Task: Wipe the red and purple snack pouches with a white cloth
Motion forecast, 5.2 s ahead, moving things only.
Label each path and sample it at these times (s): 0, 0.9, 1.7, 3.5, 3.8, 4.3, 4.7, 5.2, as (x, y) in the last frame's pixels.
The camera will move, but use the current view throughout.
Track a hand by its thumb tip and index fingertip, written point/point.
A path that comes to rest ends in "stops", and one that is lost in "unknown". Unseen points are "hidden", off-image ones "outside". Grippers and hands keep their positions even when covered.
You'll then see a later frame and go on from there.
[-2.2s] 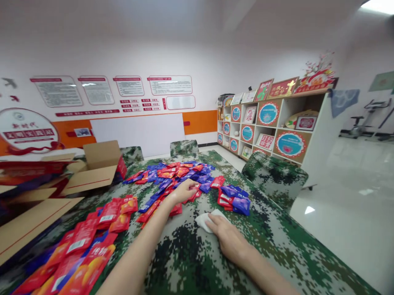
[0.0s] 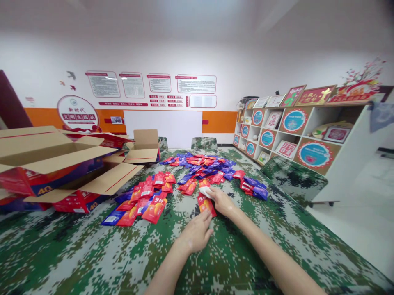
white cloth: (206, 192) (201, 193) (218, 193) hidden (206, 193) (214, 193) (220, 197) (232, 200)
red snack pouch: (206, 206) (206, 206) (207, 187) (205, 197) (204, 205) (208, 204) (202, 197) (237, 180)
left hand: (213, 231)/(216, 215) (213, 230)/(216, 215) (203, 208)/(205, 200) (209, 231)/(211, 217) (209, 230)/(210, 212) (215, 221)/(209, 200) (198, 209)/(207, 196) (234, 183)/(235, 177)
right hand: (213, 199)/(204, 192) (208, 199)/(200, 193) (230, 203)/(219, 195) unknown

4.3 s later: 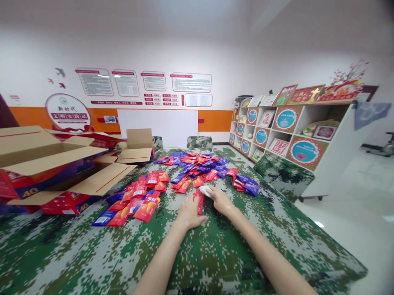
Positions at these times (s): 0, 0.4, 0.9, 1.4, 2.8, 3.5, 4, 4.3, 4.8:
white cloth: (206, 191) (211, 195) (222, 197) (238, 197) (225, 196) (206, 193) (200, 186) stops
red snack pouch: (199, 202) (192, 195) (224, 178) (242, 181) (247, 184) stops
red snack pouch: (198, 181) (198, 181) (198, 181) (198, 181) (199, 184) (202, 202) stops
left hand: (205, 218)/(200, 198) (189, 207)/(198, 195) (224, 180)/(225, 175) (242, 180)/(244, 178) (206, 191)/(203, 181) (206, 225)/(208, 205) (205, 226)/(206, 208) stops
right hand: (215, 199)/(205, 189) (221, 204)/(210, 194) (232, 209)/(221, 198) (250, 211)/(236, 198) (235, 207)/(225, 197) (219, 204)/(208, 194) (204, 192)/(199, 188) stops

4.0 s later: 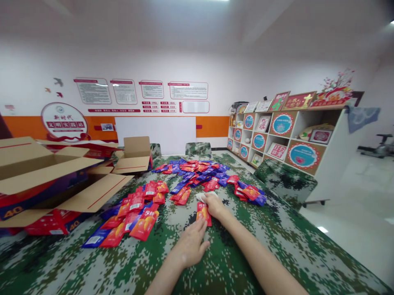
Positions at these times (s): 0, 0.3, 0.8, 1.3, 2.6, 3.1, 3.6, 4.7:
white cloth: (202, 197) (201, 197) (201, 198) (217, 204) (201, 199) (200, 217) (208, 202) (240, 206)
left hand: (209, 243)/(209, 222) (210, 244)/(210, 223) (208, 244)/(208, 222) (211, 221)/(210, 204) (204, 246)/(206, 228) (205, 247)/(207, 229) (212, 238)/(205, 218) unknown
right hand: (206, 203)/(201, 199) (207, 207)/(199, 200) (206, 204)/(200, 200) (229, 214)/(218, 204) (206, 205)/(199, 201) (208, 231)/(197, 219) (218, 213)/(207, 202) (248, 220)/(239, 207)

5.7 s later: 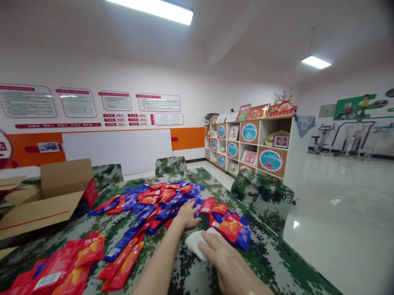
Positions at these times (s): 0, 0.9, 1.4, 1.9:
white cloth: (198, 242) (173, 259) (162, 276) outside
red snack pouch: (172, 220) outside outside outside
purple snack pouches: (196, 205) (157, 265) outside outside
left hand: (200, 221)/(200, 206) outside/(167, 269) outside unknown
right hand: (217, 272)/(198, 248) (192, 277)/(176, 257) outside/(164, 275) outside

